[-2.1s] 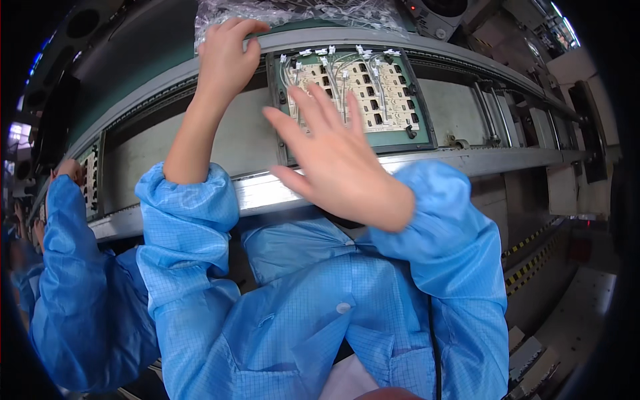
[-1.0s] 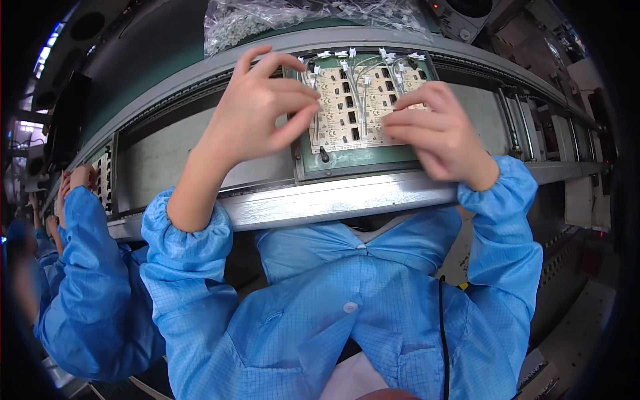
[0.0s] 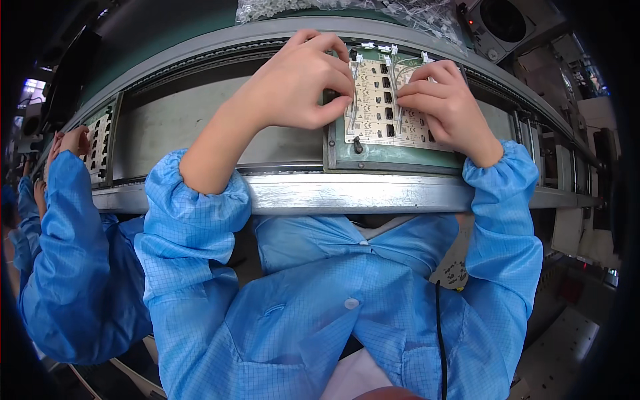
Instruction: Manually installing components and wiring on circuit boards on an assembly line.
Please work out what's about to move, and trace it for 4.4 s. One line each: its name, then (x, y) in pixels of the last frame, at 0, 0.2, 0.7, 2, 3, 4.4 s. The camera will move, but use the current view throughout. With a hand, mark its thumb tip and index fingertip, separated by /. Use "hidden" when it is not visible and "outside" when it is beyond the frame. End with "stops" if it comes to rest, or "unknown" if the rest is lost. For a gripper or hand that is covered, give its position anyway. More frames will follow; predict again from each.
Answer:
green carrier with circuit board panel: (398, 109) (398, 109) (425, 99) (588, 167) (599, 151) (599, 151)
left hand: (339, 99)/(348, 93) (323, 56)/(336, 51) (274, 46)/(287, 39) (291, 209)/(266, 173) (195, 209)/(175, 188) (139, 158)/(115, 154)
right hand: (425, 105)/(405, 99) (410, 94)/(390, 74) (331, 115)/(320, 62) (580, 180)/(592, 177) outside (354, 1)/outside

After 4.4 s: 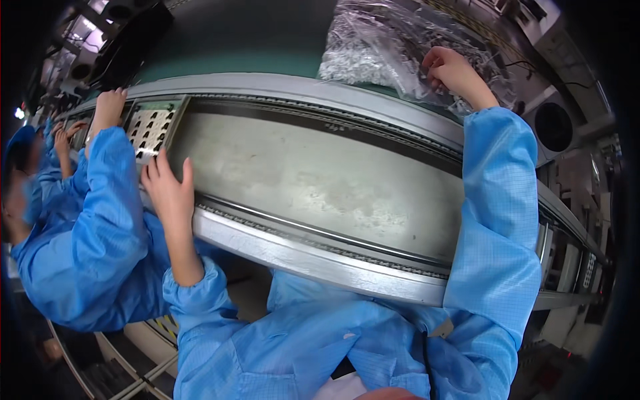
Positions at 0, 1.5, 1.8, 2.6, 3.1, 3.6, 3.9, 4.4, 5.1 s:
green carrier with circuit board panel: (150, 131) (150, 131) (150, 131) (150, 131) (150, 131) (150, 131) (162, 123) (159, 124) (200, 137)
short wire with white connector: hidden hidden hidden (267, 137) (260, 136) (219, 151) (205, 156) (200, 155) (261, 183)
short wire with white connector: hidden hidden hidden (277, 160) (325, 162) (418, 153) (427, 155) (417, 165) (482, 143)
left hand: (186, 160)/(162, 147) (199, 154)/(175, 141) (199, 160)/(179, 148) (314, 189)/(301, 170) (271, 164)/(269, 152) (213, 141)/(210, 140) (190, 144)/(185, 145) (184, 141)/(180, 141) (251, 153)/(246, 152)
right hand: (430, 77)/(425, 68) (451, 88)/(452, 83) (462, 73)/(465, 69) (324, 171)/(311, 175) (357, 177)/(343, 168) (440, 186)/(434, 175) (449, 183)/(444, 170) (443, 186)/(438, 177) (500, 166)/(491, 146)

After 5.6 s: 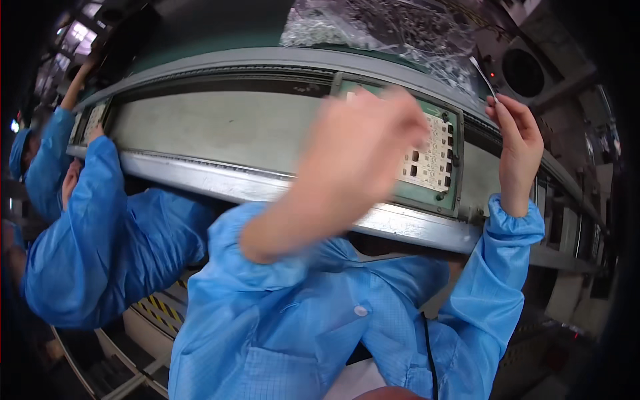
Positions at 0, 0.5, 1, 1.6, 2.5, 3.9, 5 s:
green carrier with circuit board panel: (402, 145) (367, 144) stops
short wire with white connector: (406, 182) (461, 219) (436, 200) (451, 198) (478, 172) (323, 62) (322, 63)
short wire with white connector: (484, 78) (567, 133) (551, 119) (530, 104) (537, 108) (405, 90) (405, 85)
left hand: (409, 134)/(412, 129) (456, 198)/(463, 198) (422, 182)/(422, 176) (443, 173)/(445, 168) (464, 142)/(470, 134) (313, 88)/(316, 87) (308, 98)/(310, 95)
right hand: (502, 106)/(497, 93) (567, 153)/(567, 140) (524, 133)/(524, 127) (527, 107)/(525, 97) (535, 115)/(532, 107) (420, 126)/(420, 122) (416, 37)/(416, 30)

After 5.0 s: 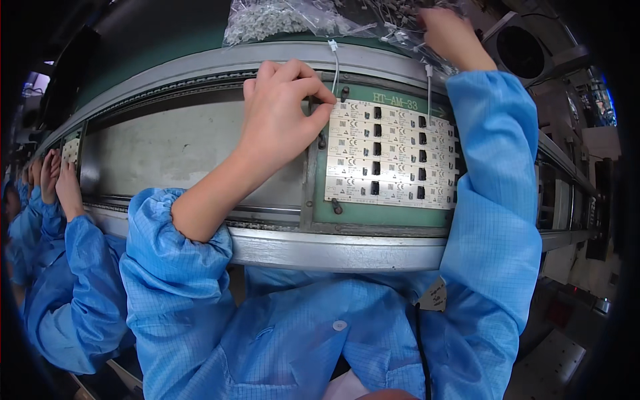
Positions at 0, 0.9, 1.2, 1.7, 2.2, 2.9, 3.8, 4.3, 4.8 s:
short wire with white connector: (336, 66) (347, 75) stops
short wire with white connector: hidden (459, 56) (417, 75) (389, 83) stops
short wire with white connector: hidden hidden hidden hidden (360, 77) (336, 97) (335, 91) (328, 94) (352, 100)
left hand: (322, 108)/(323, 104) (330, 123)/(332, 116) (373, 30)/(374, 27) (382, 7)/(381, 5) (343, 107)/(342, 101) (322, 136)/(324, 133) (327, 124)/(328, 119) (309, 121)/(316, 119) (320, 144)/(328, 135)
right hand: (428, 29)/(425, 21) (468, 74)/(458, 67) (421, 106)/(421, 101) (393, 118)/(394, 117) (405, 134)/(394, 125) outside (467, 59)/(467, 53) (467, 70)/(459, 59) (488, 104)/(482, 93)

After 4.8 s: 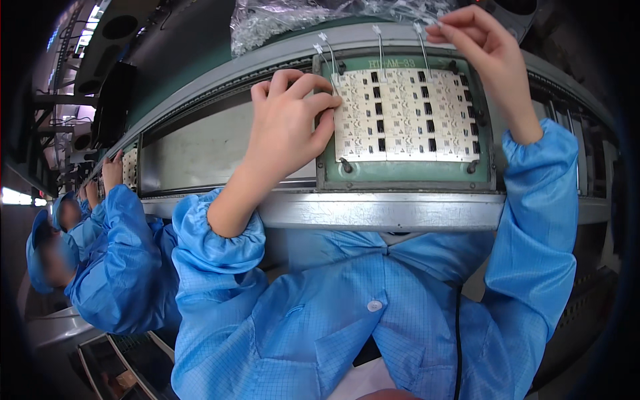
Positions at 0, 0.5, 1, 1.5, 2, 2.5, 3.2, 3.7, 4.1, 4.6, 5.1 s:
green carrier with circuit board panel: (403, 116) (403, 116) (403, 116) (403, 116) (403, 116) (403, 116) (403, 116) (403, 116) (411, 110) (376, 111) (376, 111)
short wire with white connector: (327, 68) (304, 67) stops
short wire with white connector: (428, 18) (391, 31) (379, 42) (369, 52) (371, 56) (390, 54) (396, 61) (389, 64) (357, 63) stops
short wire with white connector: hidden hidden hidden hidden hidden (293, 37) (314, 51) (318, 50) (299, 35) (297, 55) (305, 68)
left hand: (327, 116)/(333, 107) outside outside outside outside (293, 42)/(295, 30) (329, 65)/(322, 60) (323, 81)/(320, 77) (300, 73)/(301, 68) (309, 93)/(305, 90) (309, 108)/(307, 106)
right hand: (457, 33)/(448, 25) (413, 62)/(411, 58) (379, 94)/(379, 84) (391, 72)/(391, 67) (388, 80)/(388, 75) (407, 88)/(407, 82) (409, 93)/(408, 91) (415, 116)/(398, 100) (467, 104)/(490, 69) outside outside

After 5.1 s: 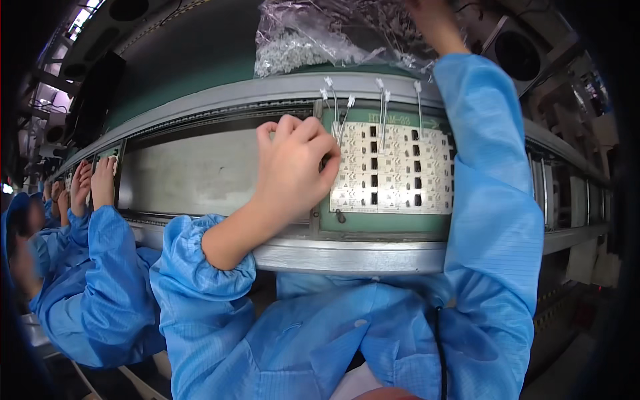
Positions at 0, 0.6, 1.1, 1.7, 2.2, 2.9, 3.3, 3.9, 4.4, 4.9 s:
short wire with white connector: (344, 120) (344, 133) (344, 134) hidden hidden (345, 131) stops
short wire with white connector: hidden hidden (488, 68) (482, 106) (465, 112) (432, 128) stops
short wire with white connector: hidden hidden hidden hidden hidden hidden (327, 126) (359, 123) (336, 137) (337, 146)
left hand: (330, 157)/(330, 155) (326, 165)/(327, 162) (328, 171)/(330, 166) (405, 50)/(412, 44) (451, 61)/(451, 55) (374, 28)/(380, 31) (335, 167)/(334, 164) (335, 179)/(339, 177) (328, 180)/(330, 176) (321, 190)/(328, 185)
right hand: (405, 0)/outside (467, 31)/(470, 34) (502, 80)/(495, 76) (480, 127)/(476, 121) (462, 136)/(461, 131) (435, 161)/(432, 155) (435, 83)/(430, 75) (406, 26)/(402, 17) outside unknown

